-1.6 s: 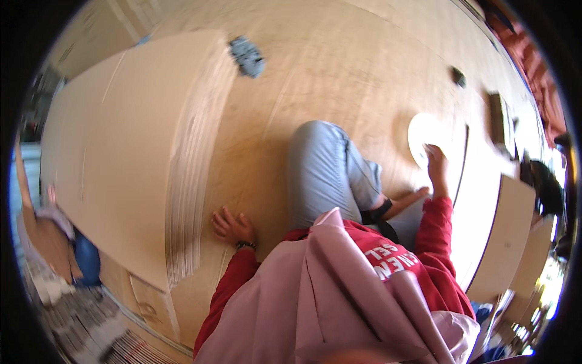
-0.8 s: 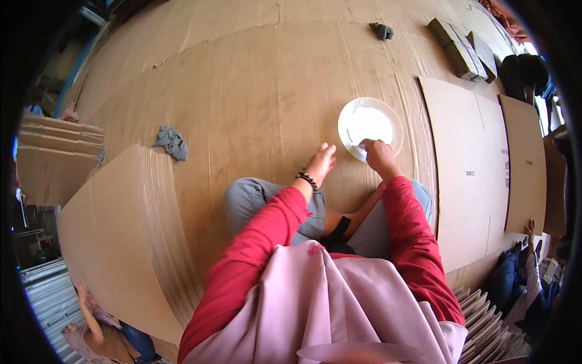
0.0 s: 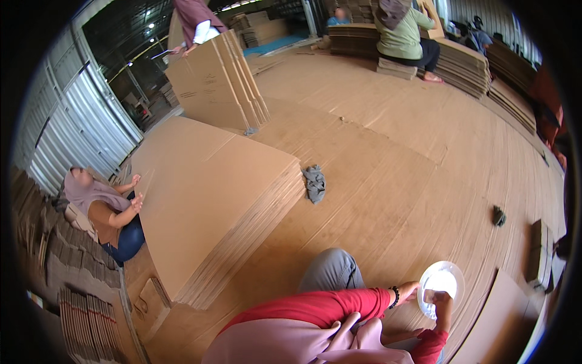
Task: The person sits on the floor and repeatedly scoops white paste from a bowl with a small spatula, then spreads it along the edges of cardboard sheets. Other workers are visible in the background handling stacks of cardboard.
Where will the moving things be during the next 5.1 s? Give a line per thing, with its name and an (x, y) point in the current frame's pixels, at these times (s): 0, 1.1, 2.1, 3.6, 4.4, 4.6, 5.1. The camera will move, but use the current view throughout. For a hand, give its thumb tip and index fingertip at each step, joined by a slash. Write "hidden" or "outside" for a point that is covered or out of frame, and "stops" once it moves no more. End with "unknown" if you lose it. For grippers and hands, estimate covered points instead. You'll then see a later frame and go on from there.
small flat glue spatula: (430, 296) (446, 305) (439, 299) (446, 301) (458, 319) stops
left hand: (421, 285)/(422, 288) (387, 261)/(390, 262) (380, 260)/(382, 258) (372, 301)/(371, 290) (374, 300)/(374, 290) stops
right hand: (436, 298)/(436, 295) (446, 311)/(450, 303) (438, 305)/(442, 297) (444, 305)/(449, 299) (456, 322)/(459, 319) stops

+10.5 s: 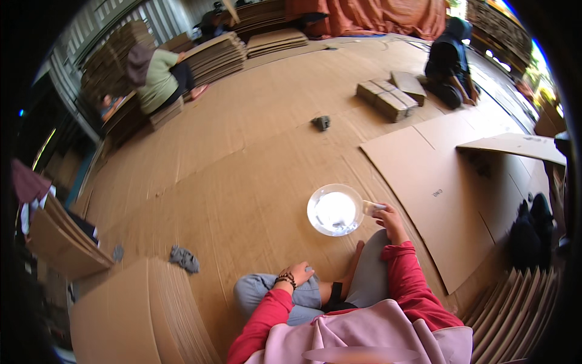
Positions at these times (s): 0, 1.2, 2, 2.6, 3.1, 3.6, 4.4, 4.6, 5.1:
small flat glue spatula: (372, 208) (371, 210) (372, 210) (371, 210) (371, 206) (419, 195) (425, 197) (407, 179) (401, 181)
left hand: (313, 271)/(308, 266) (313, 272)/(307, 266) (314, 272)/(308, 266) (313, 272)/(307, 266) (309, 268)/(303, 263) (263, 248)/(247, 252) unknown
right hand: (377, 212)/(375, 205) (373, 213)/(372, 208) (375, 213)/(374, 207) (374, 213)/(372, 207) (377, 209)/(375, 203) (424, 198)/(423, 195) (426, 200)/(428, 195) (408, 181)/(408, 176) (404, 192)/(403, 186)

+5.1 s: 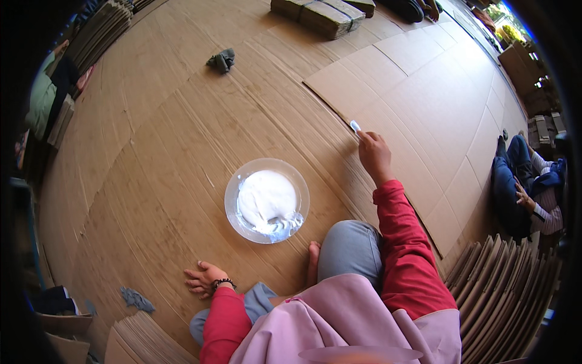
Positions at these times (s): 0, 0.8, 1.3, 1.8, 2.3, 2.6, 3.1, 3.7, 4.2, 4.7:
small flat glue spatula: (356, 128) (403, 195) (429, 213) (356, 123) (410, 194) (427, 226) (425, 213) (418, 214) (290, 272) (289, 264)
right hand: (362, 144)/(359, 135) (405, 206)/(404, 195) (425, 217)/(428, 208) (367, 119)/(362, 120) (419, 195)/(416, 196) (433, 227)/(432, 226) (430, 223)/(428, 215) (420, 221)/(420, 214) (306, 276)/(294, 267) (302, 266)/(290, 258)

